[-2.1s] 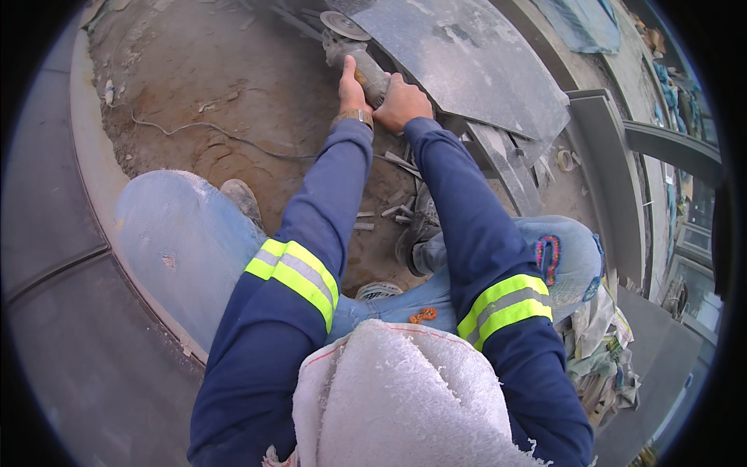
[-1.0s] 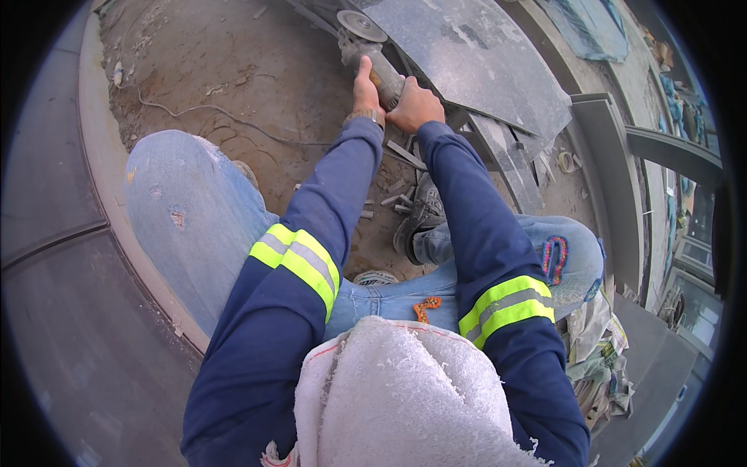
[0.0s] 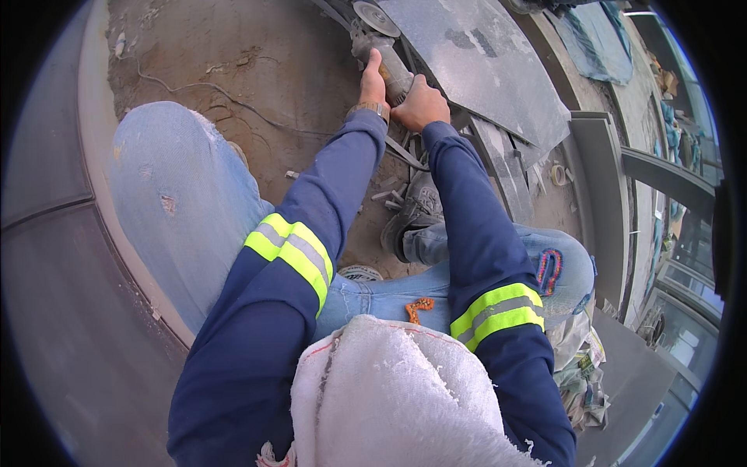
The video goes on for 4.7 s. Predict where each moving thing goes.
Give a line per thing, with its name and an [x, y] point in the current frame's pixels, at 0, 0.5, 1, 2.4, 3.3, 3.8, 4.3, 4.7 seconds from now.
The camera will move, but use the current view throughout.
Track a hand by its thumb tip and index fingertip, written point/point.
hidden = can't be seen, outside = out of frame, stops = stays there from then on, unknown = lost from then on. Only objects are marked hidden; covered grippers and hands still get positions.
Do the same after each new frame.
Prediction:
dusty gray angle grinder: [384, 55] [385, 59] [387, 59] [380, 45] [386, 55] [389, 61] [389, 62] [392, 68]
left hand: [369, 50]/[391, 57] [373, 53]/[394, 60] [372, 51]/[392, 58] [367, 39]/[384, 46] [375, 49]/[392, 55] [378, 54]/[396, 61] [376, 58]/[393, 64] [380, 63]/[396, 68]
right hand: [389, 109]/[419, 86] [393, 115]/[422, 92] [396, 109]/[418, 86] [385, 94]/[413, 76] [389, 107]/[419, 81] [396, 112]/[420, 84] [397, 114]/[420, 87] [398, 121]/[424, 100]

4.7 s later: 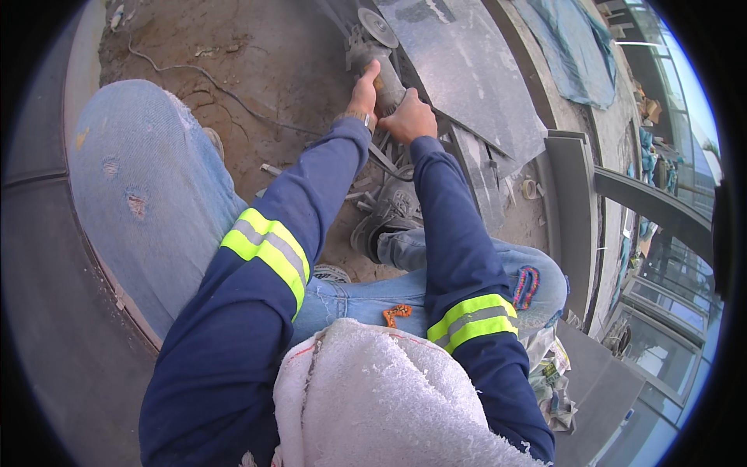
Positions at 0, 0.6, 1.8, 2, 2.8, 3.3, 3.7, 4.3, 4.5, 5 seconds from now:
dusty gray angle grinder: [381, 68] [383, 71] [376, 55] [376, 55] [378, 51] [378, 58] [378, 62] [381, 68] [383, 70] [377, 74]
left hand: [369, 62]/[384, 69] [375, 63]/[389, 71] [366, 50]/[377, 56] [366, 48]/[379, 56] [365, 44]/[375, 51] [363, 45]/[385, 57] [365, 48]/[386, 61] [366, 55]/[387, 66] [368, 57]/[388, 67] [363, 60]/[389, 73]
right hand: [381, 120]/[408, 102] [383, 124]/[411, 107] [373, 104]/[404, 90] [374, 101]/[405, 87] [371, 95]/[404, 82] [373, 103]/[405, 85] [376, 112]/[407, 91] [379, 119]/[410, 95] [380, 122]/[410, 97] [383, 127]/[407, 105]

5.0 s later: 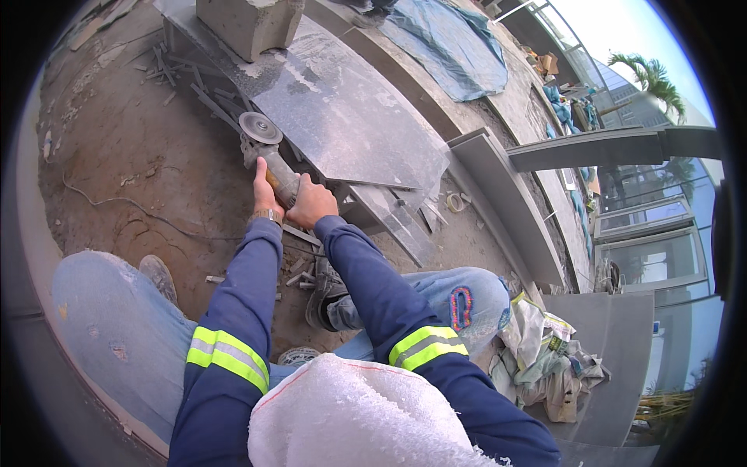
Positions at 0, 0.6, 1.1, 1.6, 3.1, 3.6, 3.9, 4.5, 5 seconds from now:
dusty gray angle grinder: [273, 163] [280, 163] [283, 164] [281, 164] [270, 144] [269, 143] [271, 149] [277, 157] [280, 155]
left hand: [257, 155]/[284, 158] [263, 156]/[287, 159] [267, 158]/[290, 162] [265, 156]/[288, 159] [253, 138]/[272, 141] [258, 139]/[272, 141] [260, 144]/[276, 146] [265, 151]/[281, 153] [270, 149]/[287, 152]
right hand: [292, 211]/[307, 182] [294, 214]/[314, 185] [297, 213]/[314, 186] [296, 215]/[314, 186] [279, 191]/[300, 167] [279, 186]/[298, 155] [281, 194]/[300, 162] [284, 206]/[308, 174] [288, 202]/[310, 171]

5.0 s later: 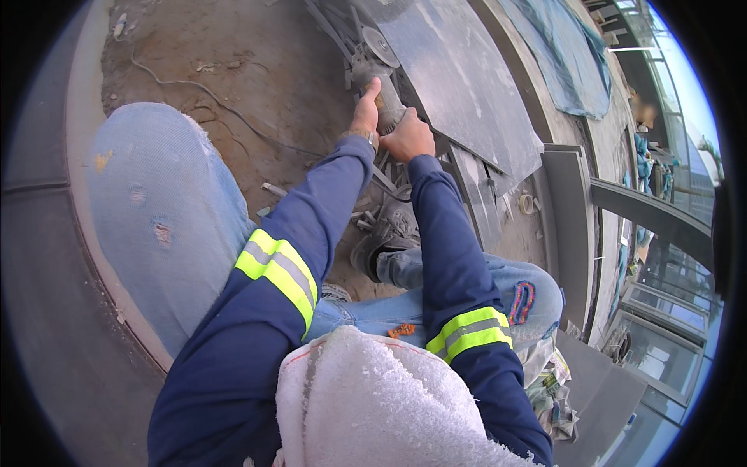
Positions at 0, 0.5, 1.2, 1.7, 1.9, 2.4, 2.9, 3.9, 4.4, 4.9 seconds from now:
dusty gray angle grinder: [382, 86] [368, 77] [375, 74] [376, 84] [374, 84] [378, 88] [381, 93] [378, 86] stops
left hand: [372, 76]/[388, 87] [360, 70]/[374, 81] [363, 65]/[373, 74] [363, 72]/[376, 80] [362, 74]/[375, 82] [366, 77]/[379, 85] [368, 82]/[380, 89] [368, 76]/[380, 84] [367, 72]/[380, 81] [365, 68]/[379, 75]
right hand: [377, 136]/[408, 113] [367, 127]/[399, 104] [368, 123]/[400, 106] [372, 132]/[404, 111] [372, 135]/[404, 112] [373, 140]/[406, 118] [377, 146]/[407, 123] [374, 137]/[405, 114] stops

